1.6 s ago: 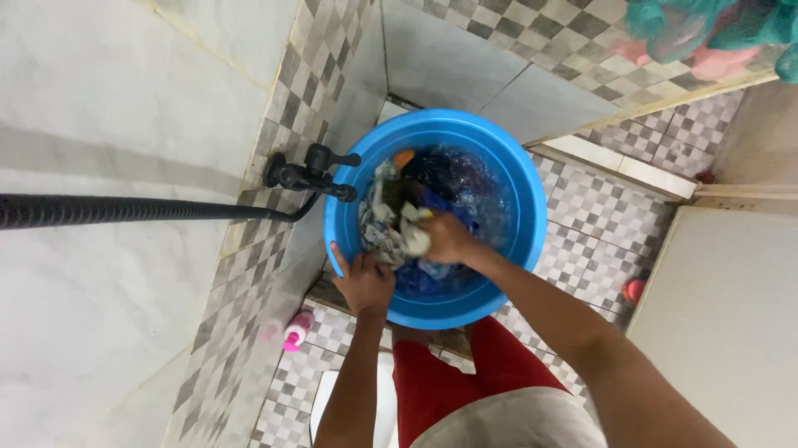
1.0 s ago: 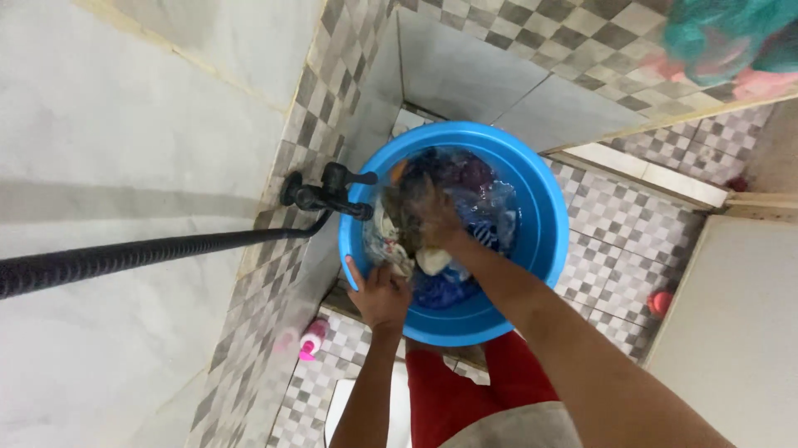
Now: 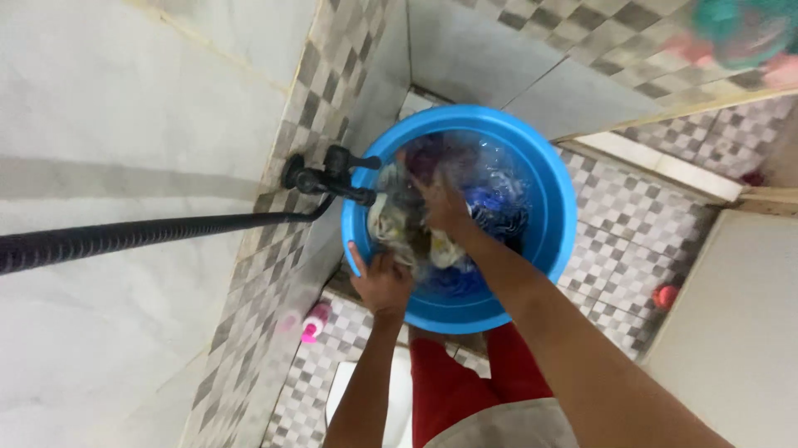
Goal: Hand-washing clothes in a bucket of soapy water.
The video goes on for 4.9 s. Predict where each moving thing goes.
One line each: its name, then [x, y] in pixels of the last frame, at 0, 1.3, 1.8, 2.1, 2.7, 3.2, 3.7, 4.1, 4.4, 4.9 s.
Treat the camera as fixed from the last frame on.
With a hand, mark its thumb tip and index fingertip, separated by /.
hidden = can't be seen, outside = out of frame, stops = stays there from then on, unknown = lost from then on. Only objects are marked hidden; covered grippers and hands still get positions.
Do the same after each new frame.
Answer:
cream printed garment with yellow trim: [443, 249] [468, 231] hidden hidden hidden hidden hidden hidden [427, 231] [427, 231]
dark purple garment: [430, 156] [430, 156] [463, 262] [450, 242] [432, 244] [448, 291] stops
olive green garment: [415, 234] hidden hidden hidden hidden [507, 214] [483, 207] [466, 202] [486, 222] hidden
white and orange printed garment: [388, 219] [403, 208] [400, 252] stops
blue garment with striped trim: [491, 209] [491, 209] [491, 209] [491, 209] [484, 228] [477, 244] [481, 215] [440, 259] [467, 288] hidden
right hand: [428, 222]/[413, 177] [416, 213]/[420, 187] [488, 300]/[478, 283] [457, 263]/[456, 210] [422, 227]/[427, 207] [482, 302]/[488, 270] [461, 184]/[443, 176] [461, 265]/[450, 235] [474, 311]/[473, 272] [415, 228]/[425, 194]

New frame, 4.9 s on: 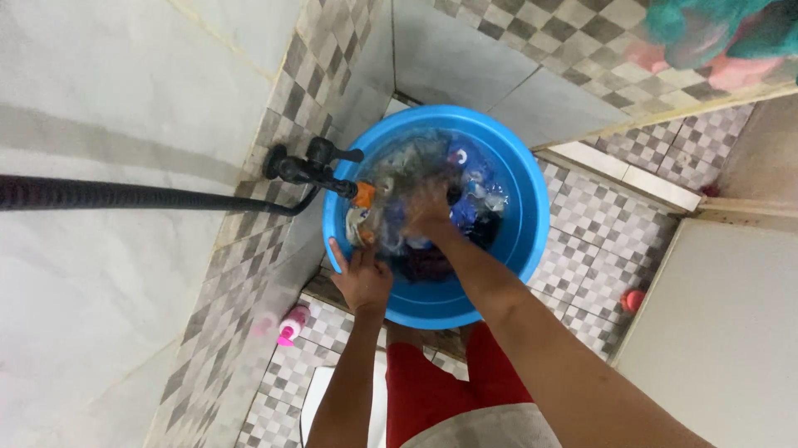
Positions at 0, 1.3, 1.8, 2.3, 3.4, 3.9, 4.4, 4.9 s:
cream printed garment with yellow trim: [399, 164] [399, 164] [399, 164] [399, 164] [399, 164] [399, 164] [390, 178] [460, 204]
olive green garment: hidden [399, 244] [422, 224] [407, 247] [436, 257] [431, 251] stops
royal blue garment: [471, 164] [422, 209] [429, 185] [399, 198] [395, 207] [427, 236] [437, 271] [437, 271]
right hand: [399, 228]/[408, 196] [427, 261]/[422, 251] [431, 235]/[448, 184] [428, 237]/[422, 220] [410, 237]/[420, 223] [430, 278]/[419, 225] [399, 225]/[407, 206] [455, 278]/[468, 235]

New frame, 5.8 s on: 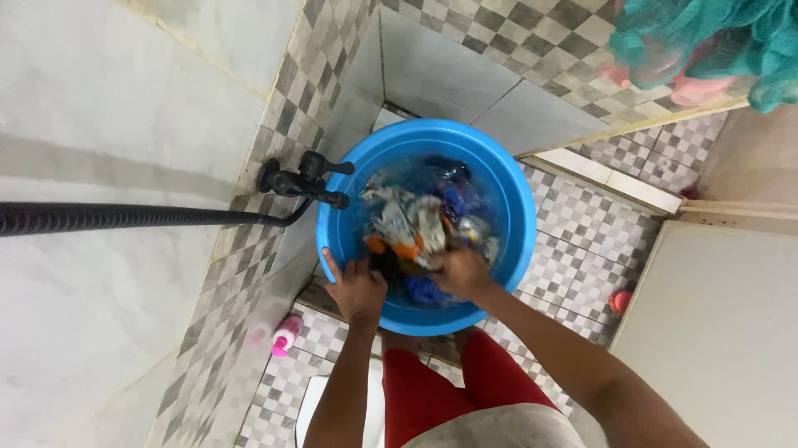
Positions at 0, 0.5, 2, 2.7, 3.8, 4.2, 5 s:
cream printed garment with yellow trim: [424, 230] [384, 206] [392, 268] [392, 268] [392, 268] [392, 268] [410, 247]
white and orange printed garment: [391, 224] [376, 216] [352, 244] stops
left hand: [369, 270]/[364, 259] [374, 273]/[367, 261] [376, 351]/[369, 328] [374, 383]/[364, 355] [350, 332]/[350, 313] [395, 292]/[394, 269] [409, 281]/[400, 288]
right hand: [435, 276]/[432, 260] [397, 221]/[407, 172] [477, 350]/[455, 313] [526, 319]/[524, 298] [573, 344]/[577, 331] [565, 319]/[569, 302] [587, 321]/[588, 307]

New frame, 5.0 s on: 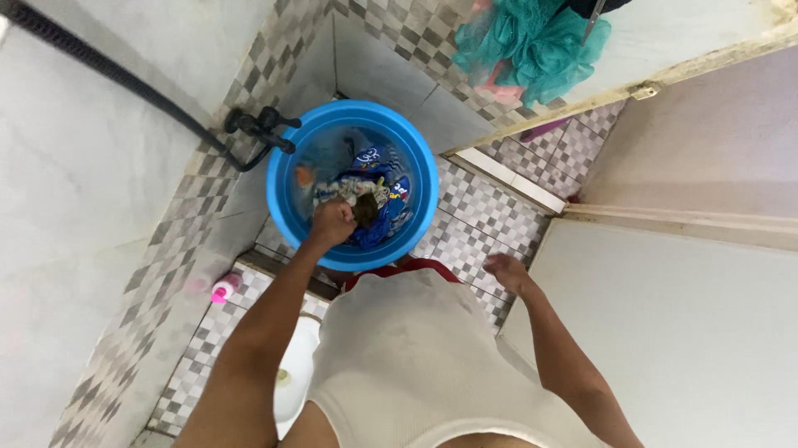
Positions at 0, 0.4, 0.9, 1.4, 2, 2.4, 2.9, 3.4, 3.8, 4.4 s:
cream printed garment with yellow trim: [354, 193] [342, 208] [337, 196] [353, 205] [349, 230] [361, 219] [348, 214] [356, 215] [365, 186] [390, 170]
left hand: [352, 219]/[344, 221] [336, 218]/[328, 224] [311, 236]/[285, 227] [364, 230]/[347, 181] [343, 220]/[350, 196] [377, 171]/[365, 178] [350, 179]/[344, 189] [323, 228]/[316, 210] [316, 265]/[310, 249] [330, 274]/[329, 254]
right hand: [484, 265]/[487, 259] [388, 233]/[385, 207] [362, 212]/[359, 184] [364, 182]/[357, 163] [364, 189]/[328, 196] [347, 231]/[336, 206] [350, 220]/[355, 207] [365, 189]/[373, 183] [373, 211]/[372, 193] [334, 202]/[322, 170]

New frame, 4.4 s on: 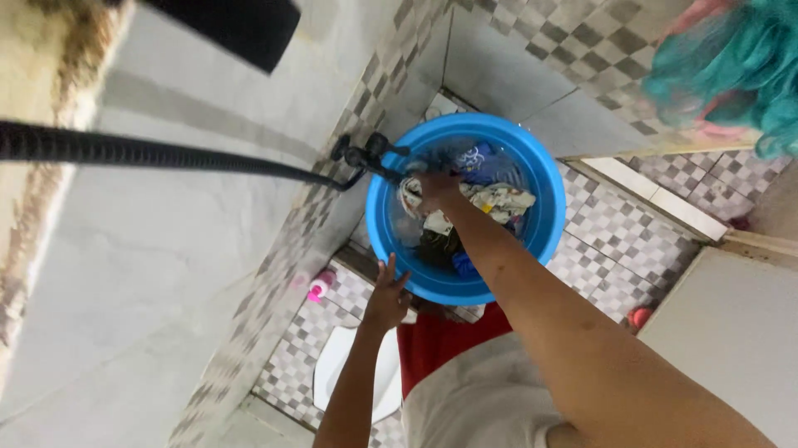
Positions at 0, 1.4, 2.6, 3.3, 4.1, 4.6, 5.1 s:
dark purple garment: hidden [449, 189] [474, 219] [468, 236] [469, 242] [463, 222] [469, 231]
olive green garment: [436, 249] [436, 249] [436, 249] [436, 249] [436, 249] [436, 249] [427, 224]
white and orange printed garment: [414, 197] [448, 249] stops
blue garment with striped trim: [481, 164] [445, 225] hidden hidden hidden hidden [438, 211]
left hand: [409, 296]/[410, 272] [425, 296]/[407, 259] [423, 291]/[431, 261] [479, 344]/[471, 268] [504, 274]/[490, 276] [491, 235]/[471, 259] [425, 219]/[427, 211]
right hand: [421, 213]/[411, 173] [444, 208]/[465, 205] [504, 325]/[503, 315] [462, 322]/[460, 290] [477, 300]/[445, 258] [437, 291]/[441, 262] [471, 298]/[492, 247]

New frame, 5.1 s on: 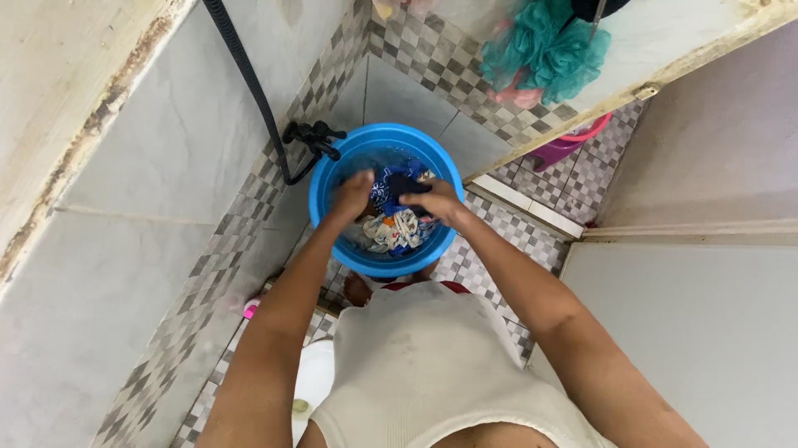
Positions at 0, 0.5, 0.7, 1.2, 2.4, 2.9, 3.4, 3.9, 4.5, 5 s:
dark purple garment: [404, 189] [402, 159] [402, 159] [402, 159] [402, 159] hidden hidden hidden hidden hidden
olive green garment: [364, 196] [370, 186] [354, 189] [374, 200] [434, 209] [421, 167] [423, 161] [405, 169] stops
left hand: [373, 177]/[374, 177] [373, 208]/[363, 193] [371, 211]/[359, 191] [369, 229]/[365, 219] [420, 219]/[408, 204] [365, 190]/[363, 161] [417, 205]/[376, 139] [397, 176]/[398, 142] [403, 193]/[378, 116] [426, 198]/[420, 118]
right hand: [405, 205]/[418, 181] [458, 251]/[458, 241] [470, 257]/[471, 248] [457, 250]/[458, 241] [399, 243]/[398, 187] [415, 186]/[413, 161] [438, 176]/[418, 140] [429, 193]/[447, 125] [410, 162]/[406, 143] [409, 178]/[401, 150]

